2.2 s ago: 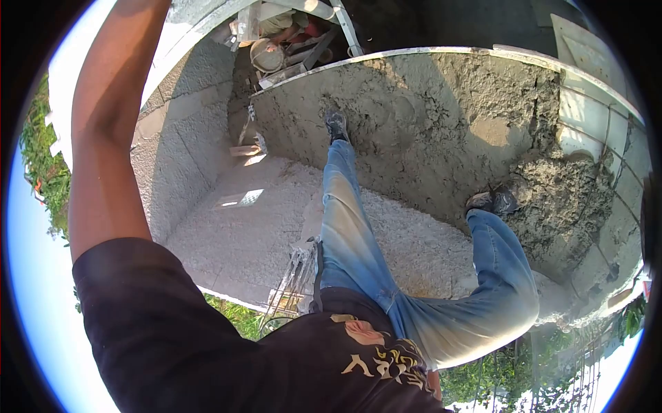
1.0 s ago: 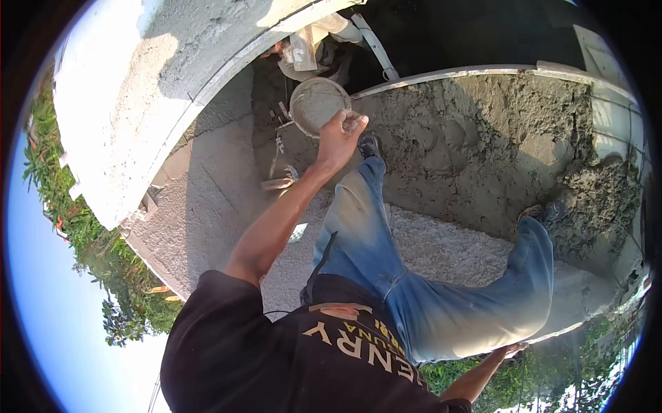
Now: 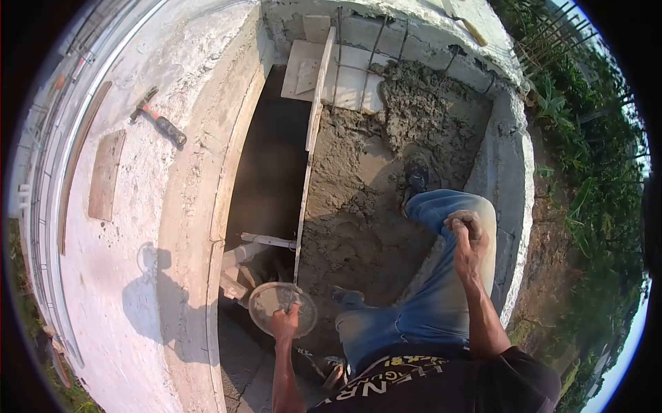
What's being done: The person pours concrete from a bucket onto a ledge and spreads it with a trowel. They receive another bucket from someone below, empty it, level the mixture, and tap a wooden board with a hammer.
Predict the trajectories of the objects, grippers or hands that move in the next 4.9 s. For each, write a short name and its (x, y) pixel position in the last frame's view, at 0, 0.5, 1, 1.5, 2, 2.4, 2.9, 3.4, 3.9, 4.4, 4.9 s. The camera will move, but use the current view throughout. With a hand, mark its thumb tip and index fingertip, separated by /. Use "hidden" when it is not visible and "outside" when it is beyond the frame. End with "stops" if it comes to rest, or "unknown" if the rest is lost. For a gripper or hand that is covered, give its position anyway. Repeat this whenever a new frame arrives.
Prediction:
cement-coated bucket with thin wire handle: (282, 309) (375, 177) (380, 74) (380, 62) (281, 277) (275, 345) (257, 346) (252, 289) hidden hidden hidden
trowel with wooden handle: (460, 23) (460, 23) (460, 23) (460, 23) (460, 23) (460, 23) (460, 23) (460, 23) (453, 14) (446, 69) (360, 88)
left hand: (295, 306)/(291, 310) (337, 163)/(317, 207) (357, 92)/(348, 105) (364, 89)/(361, 106) (315, 270)/(313, 268) (268, 348)/(263, 351) (259, 347)/(256, 349) (146, 210)/(110, 192) (170, 175)/(148, 155) stops
right hand: (460, 225)/(457, 222) (383, 177)/(360, 177) (389, 53)/(410, 50) (401, 35)/(410, 33) (395, 93)/(403, 83) (418, 140)/(425, 129) (425, 146)/(431, 139) (471, 51)/(485, 51) (464, 28)/(472, 23) (431, 82)/(430, 90) (344, 101)/(347, 106)

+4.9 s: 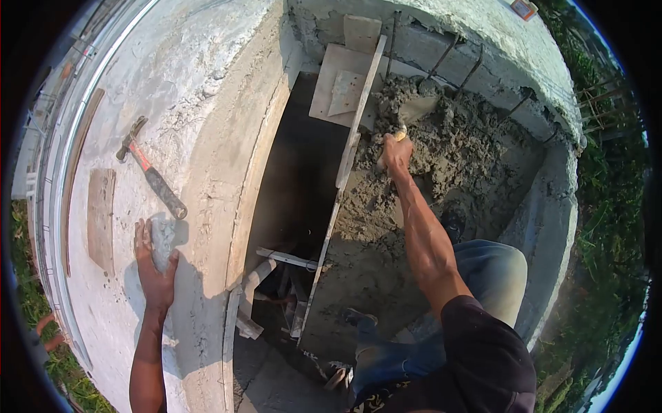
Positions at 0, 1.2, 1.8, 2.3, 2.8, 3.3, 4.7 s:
trowel with wooden handle: (409, 119) (415, 148) (395, 157) (389, 142) (387, 82) (386, 144) (413, 239)
right hand: (388, 136)/(391, 142) (399, 172)/(395, 175) (391, 183)/(393, 188) (377, 139)/(377, 143) (371, 105)/(375, 113) (401, 170)/(405, 163) (417, 264)/(425, 256)

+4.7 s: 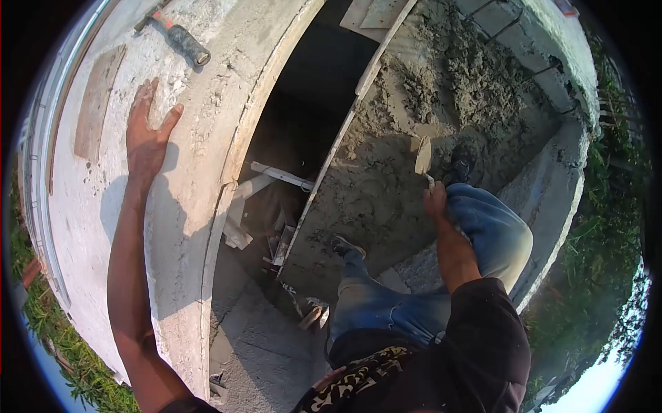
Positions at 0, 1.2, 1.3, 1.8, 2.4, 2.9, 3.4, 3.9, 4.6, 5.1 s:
cement-coated bucket with yellow handle: hidden hidden hidden hidden (252, 238) (252, 238) (256, 261) (290, 273) (503, 174) (513, 64)
trowel with wooden handle: (424, 163) (496, 102) (498, 102) (519, 128) hidden hidden hidden hidden hidden hidden
left hand: (179, 105)/(156, 79) (177, 105)/(159, 77) (178, 105)/(160, 77) (176, 105)/(155, 78) (185, 147)/(160, 131) (259, 273)/(262, 279) (251, 264)/(255, 267) (270, 284)/(269, 277) unknown
right hand: (425, 189)/(433, 184) (536, 118)/(535, 111) (537, 120)/(535, 113) (520, 151)/(524, 154) (497, 153)/(498, 151) (126, 235)/(115, 205) (127, 231)/(117, 201) (142, 241)/(130, 207) (460, 167)/(444, 162) (554, 85)/(550, 96)

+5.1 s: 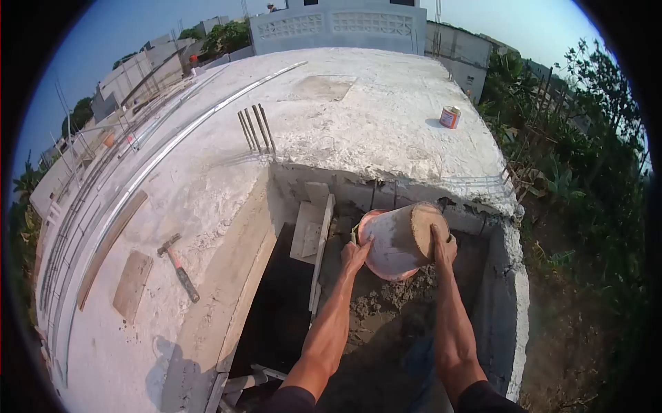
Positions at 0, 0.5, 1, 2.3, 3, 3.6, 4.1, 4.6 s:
cement-coated bucket with yellow handle: (401, 240) (397, 241) (279, 370) outside hidden hidden hidden hidden
claw hammer with orange and black handle: (180, 271) (180, 271) (180, 271) (180, 271) (175, 259) (310, 255) (360, 232) (365, 235)
left hand: (373, 238)/(358, 248) (367, 255)/(363, 260) (279, 382)/(274, 389) (170, 360)/(153, 346) (181, 338)/(162, 316) stops
right hand: (437, 230)/(447, 238) (434, 215)/(444, 213) (343, 296)/(345, 302) (357, 351)/(364, 344) (175, 275)/(181, 266) (311, 285)/(318, 283) (377, 242)/(380, 238) (387, 242)/(390, 238)

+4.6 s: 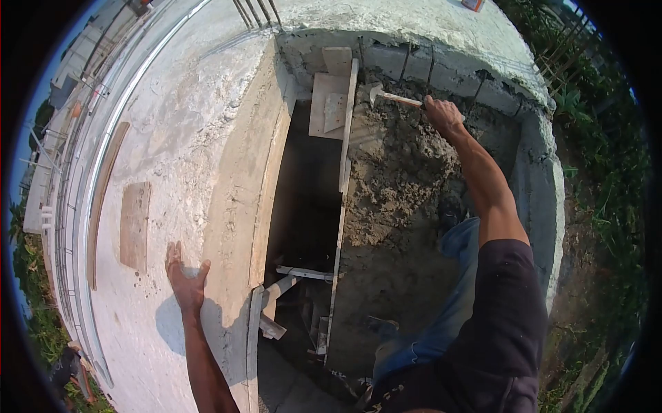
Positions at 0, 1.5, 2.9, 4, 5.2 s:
trowel with wooden handle: hidden hidden (468, 217) (398, 191) (375, 92)
claw hammer with orange and black handle: (402, 100) (360, 83) (181, 172) stops
right hand: (430, 107)/(433, 105) (388, 99)/(392, 94) (463, 220)/(469, 220) (426, 201)/(431, 194) (376, 112)/(381, 115)

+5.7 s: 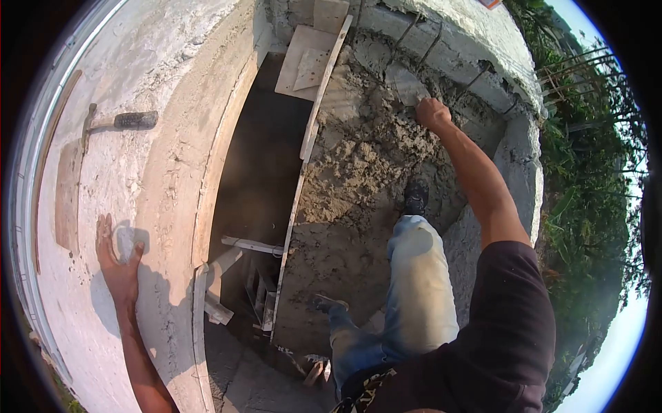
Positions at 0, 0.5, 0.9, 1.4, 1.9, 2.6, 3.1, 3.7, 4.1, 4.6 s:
trowel with wooden handle: (412, 93) (408, 156) (412, 131) (392, 129) (412, 69) (369, 53) (429, 178) (426, 143) (438, 157) (457, 114)
right hand: (421, 112)/(424, 112) (421, 163)/(429, 160) (409, 138)/(419, 134) (426, 127)/(438, 147) (421, 86)/(425, 98) (370, 77)/(370, 73) (433, 194)/(439, 198) (430, 142)/(437, 152) (464, 164)/(464, 169) (462, 131)/(461, 145)

